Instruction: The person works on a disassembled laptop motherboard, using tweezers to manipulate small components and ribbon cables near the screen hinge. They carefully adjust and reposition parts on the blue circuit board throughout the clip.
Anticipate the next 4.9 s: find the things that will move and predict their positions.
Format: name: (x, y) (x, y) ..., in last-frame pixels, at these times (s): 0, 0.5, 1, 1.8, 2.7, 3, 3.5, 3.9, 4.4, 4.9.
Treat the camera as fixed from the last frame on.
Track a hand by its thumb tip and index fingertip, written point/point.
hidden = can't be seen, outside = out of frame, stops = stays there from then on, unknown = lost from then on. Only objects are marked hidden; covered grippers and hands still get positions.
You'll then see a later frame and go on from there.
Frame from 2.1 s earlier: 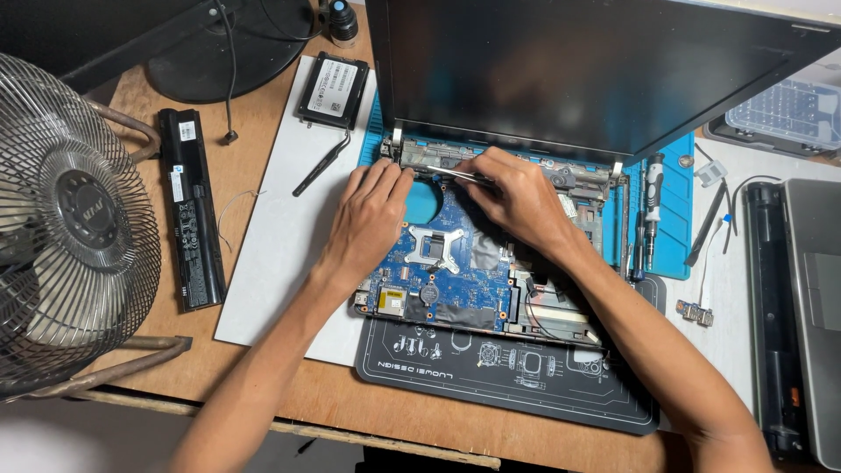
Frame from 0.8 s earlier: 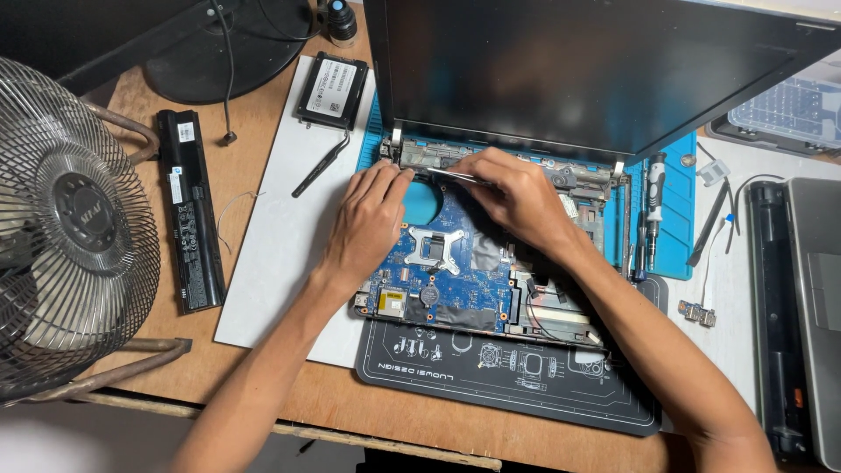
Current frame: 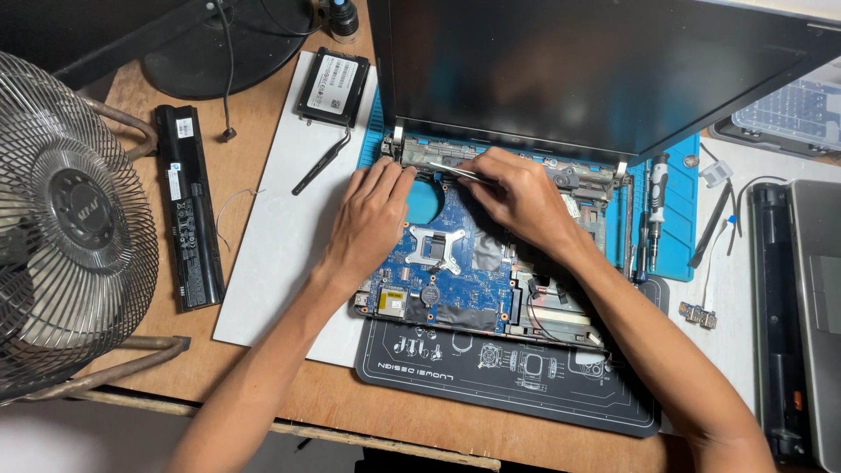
left hand: (397, 191)/(417, 177) (395, 190)/(416, 176) (396, 190)/(416, 176) (404, 192)/(427, 181) (408, 202)/(431, 184) (411, 206)/(439, 181) (412, 205)/(442, 181) (410, 207)/(442, 182) (410, 207)/(443, 181) (434, 185)/(438, 178)

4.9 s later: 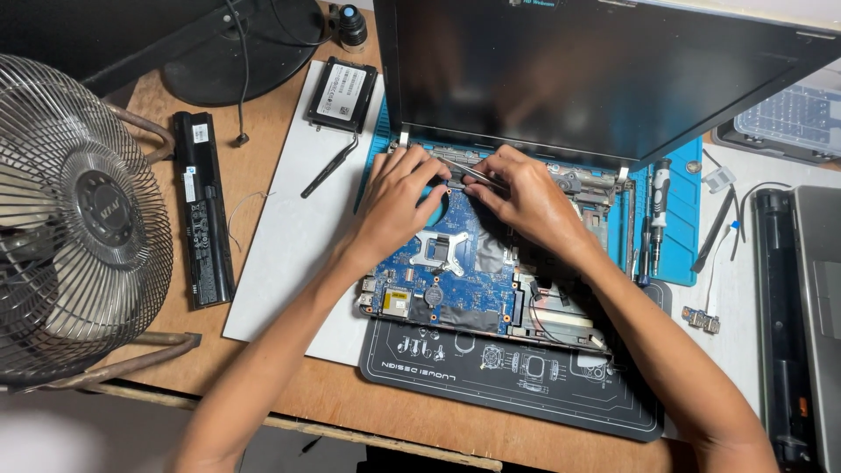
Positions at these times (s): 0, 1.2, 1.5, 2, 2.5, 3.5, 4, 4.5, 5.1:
left hand: (441, 188)/(445, 181) (447, 185)/(444, 180) (447, 185)/(444, 180) (445, 184)/(444, 181) (447, 185)/(444, 183) (447, 186)/(446, 181) (449, 184)/(447, 183) (443, 183)/(442, 176) (420, 185)/(440, 180)

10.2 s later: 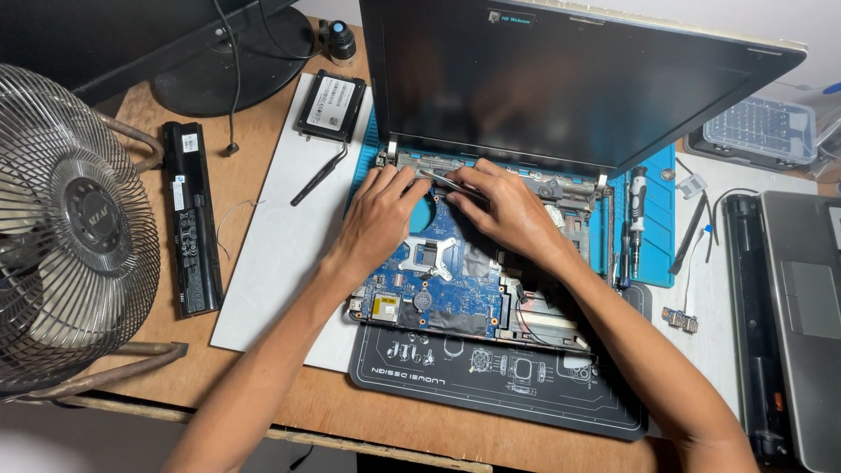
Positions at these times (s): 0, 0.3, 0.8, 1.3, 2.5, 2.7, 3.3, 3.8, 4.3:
silver metal tweezers: (449, 183) (449, 182) (449, 181) (474, 159) (463, 168) (469, 162) (481, 170) stops
right hand: (455, 200)/(448, 184) (455, 198)/(447, 184) (454, 199)/(447, 183) (473, 181)/(468, 180) (474, 192)/(465, 177) (472, 174)/(457, 155) (470, 176)/(463, 174) stops

